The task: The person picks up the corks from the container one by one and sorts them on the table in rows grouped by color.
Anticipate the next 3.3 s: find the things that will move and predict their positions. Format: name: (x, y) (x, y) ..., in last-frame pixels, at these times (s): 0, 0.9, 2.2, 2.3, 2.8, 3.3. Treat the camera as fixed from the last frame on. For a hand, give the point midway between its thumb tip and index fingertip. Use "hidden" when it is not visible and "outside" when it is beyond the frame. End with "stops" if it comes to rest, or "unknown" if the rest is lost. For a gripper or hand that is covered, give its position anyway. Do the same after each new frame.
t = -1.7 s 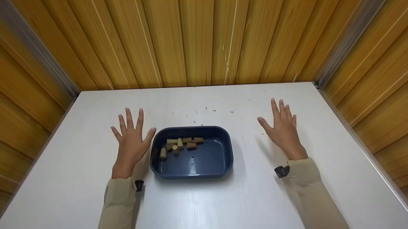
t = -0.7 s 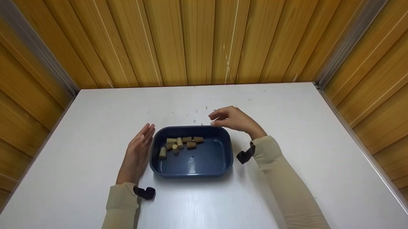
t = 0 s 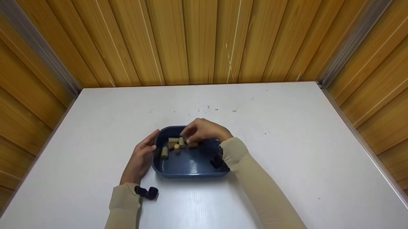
light tan cork: (177, 148) (175, 147) (185, 142) (187, 140) (200, 129) (217, 122)
right hand: (188, 141) (178, 150) (188, 141) (190, 139) (202, 128) (218, 119)

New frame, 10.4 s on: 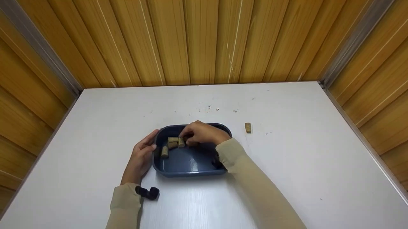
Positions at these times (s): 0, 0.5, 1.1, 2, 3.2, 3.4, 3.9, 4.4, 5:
light tan cork: (181, 142) (182, 143) (183, 145) (185, 148) (191, 139) (193, 137) (201, 132) (212, 128) (225, 126)
right hand: (187, 142) (186, 146) (186, 149) (187, 152) (192, 141) (194, 140) (204, 135) (214, 131) (229, 128)

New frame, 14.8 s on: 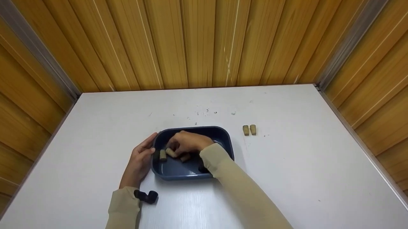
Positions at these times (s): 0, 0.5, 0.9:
light tan cork: (171, 153) (171, 149) (176, 143)
right hand: (174, 155) (175, 152) (179, 145)

